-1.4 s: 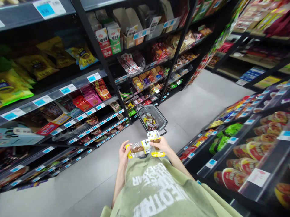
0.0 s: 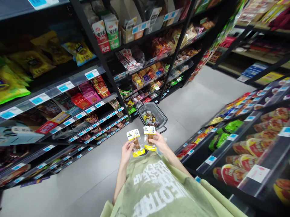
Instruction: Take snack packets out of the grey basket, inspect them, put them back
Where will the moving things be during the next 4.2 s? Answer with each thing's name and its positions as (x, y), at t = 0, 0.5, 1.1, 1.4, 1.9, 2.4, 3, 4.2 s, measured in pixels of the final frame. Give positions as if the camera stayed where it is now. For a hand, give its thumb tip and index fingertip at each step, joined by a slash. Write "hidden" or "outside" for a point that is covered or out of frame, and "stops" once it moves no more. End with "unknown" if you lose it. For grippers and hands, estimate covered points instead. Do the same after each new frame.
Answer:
white and yellow snack packet: (136, 143) (136, 143) (128, 147) (125, 149) (125, 149) (125, 149) (125, 149) (139, 145)
white and yellow snack packet: (150, 138) (150, 138) (151, 139) (151, 140) (156, 139) (163, 139) (163, 139) (159, 143)
left hand: (135, 143)/(134, 140) (136, 143)/(135, 142) (127, 143)/(131, 139) (121, 144)/(131, 139) (121, 144)/(132, 140) (122, 143)/(131, 140) (122, 144)/(132, 140) (139, 145)/(138, 141)
right hand: (148, 139)/(149, 132) (149, 140)/(149, 133) (150, 138)/(150, 133) (149, 136)/(150, 133) (155, 131)/(149, 132) (162, 132)/(154, 131) (162, 132)/(151, 130) (158, 138)/(152, 132)

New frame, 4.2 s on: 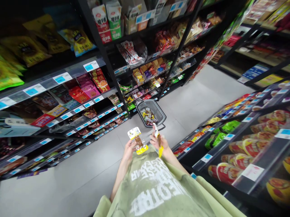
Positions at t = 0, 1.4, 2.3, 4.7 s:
white and yellow snack packet: (138, 141) (138, 142) (135, 134) hidden
white and yellow snack packet: (158, 140) (143, 138) (159, 132) (163, 97)
left hand: (138, 141)/(137, 137) (137, 140)/(138, 139) (139, 135)/(135, 130) unknown
right hand: (158, 135)/(151, 129) (144, 139)/(144, 134) (158, 132)/(159, 129) (164, 99)/(165, 101)

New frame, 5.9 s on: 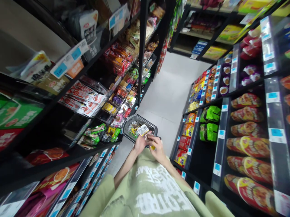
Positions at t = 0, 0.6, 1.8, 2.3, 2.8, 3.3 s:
white and yellow snack packet: (147, 136) (146, 136) (133, 142) (131, 148) hidden hidden
left hand: (142, 132)/(150, 131) (143, 134)/(148, 133) (134, 143)/(132, 143) (134, 149)/(130, 148) unknown
right hand: (150, 145)/(147, 144) (150, 146)/(146, 145) (152, 145)/(151, 144) (153, 145)/(153, 144) (155, 146)/(155, 145) (158, 147)/(158, 146)

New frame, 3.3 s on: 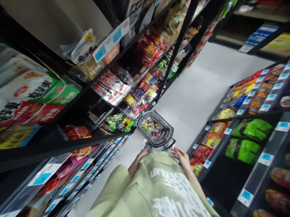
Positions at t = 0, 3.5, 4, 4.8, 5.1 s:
green and white snack packet: hidden (199, 154) (204, 160) (210, 147) (210, 147)
left hand: (152, 146)/(151, 147) (206, 154)/(199, 153) (214, 159)/(202, 160) (217, 162)/(206, 155) (213, 161)/(201, 154)
right hand: (175, 150)/(174, 148) (206, 157)/(200, 159) (205, 155)/(202, 157) (214, 140)/(206, 144) (212, 152)/(207, 145)

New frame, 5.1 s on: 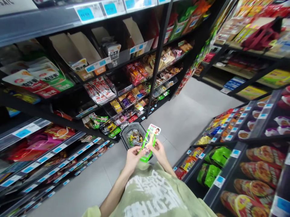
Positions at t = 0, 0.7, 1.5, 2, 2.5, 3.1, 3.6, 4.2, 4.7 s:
green and white snack packet: (150, 143) (152, 146) (156, 148) (146, 154) (145, 154) (145, 154) (150, 146) (148, 154) (151, 156)
left hand: (147, 152)/(144, 149) (148, 156)/(143, 154) (150, 157)/(147, 156) (148, 148)/(147, 143) (150, 142)/(148, 140) (149, 140)/(147, 138) (146, 145)/(140, 138) (149, 150)/(151, 153) (153, 153)/(151, 154)
right hand: (149, 145)/(150, 142) (150, 152)/(152, 147) (151, 155)/(154, 151) (144, 160)/(147, 156) (145, 161)/(146, 154) (145, 159)/(145, 151) (148, 151)/(147, 150) (151, 149)/(150, 147) (154, 147)/(152, 149)

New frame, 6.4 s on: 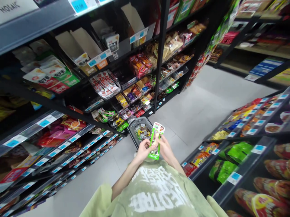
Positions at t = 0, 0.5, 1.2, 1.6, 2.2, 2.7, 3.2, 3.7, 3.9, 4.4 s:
left hand: (157, 146)/(151, 146) (155, 147)/(151, 146) (155, 149)/(151, 146) (156, 149)/(151, 146) (156, 151)/(152, 149) (154, 148)/(152, 147) (152, 150)/(158, 151) (157, 157)/(162, 157) stops
right hand: (157, 136)/(155, 132) (153, 138)/(153, 133) (153, 139)/(154, 134) (154, 138)/(155, 134) (155, 138)/(158, 133) (155, 137)/(157, 133) (162, 134)/(156, 131) (160, 134)/(153, 135) (159, 134)/(153, 136) (162, 134)/(154, 133)

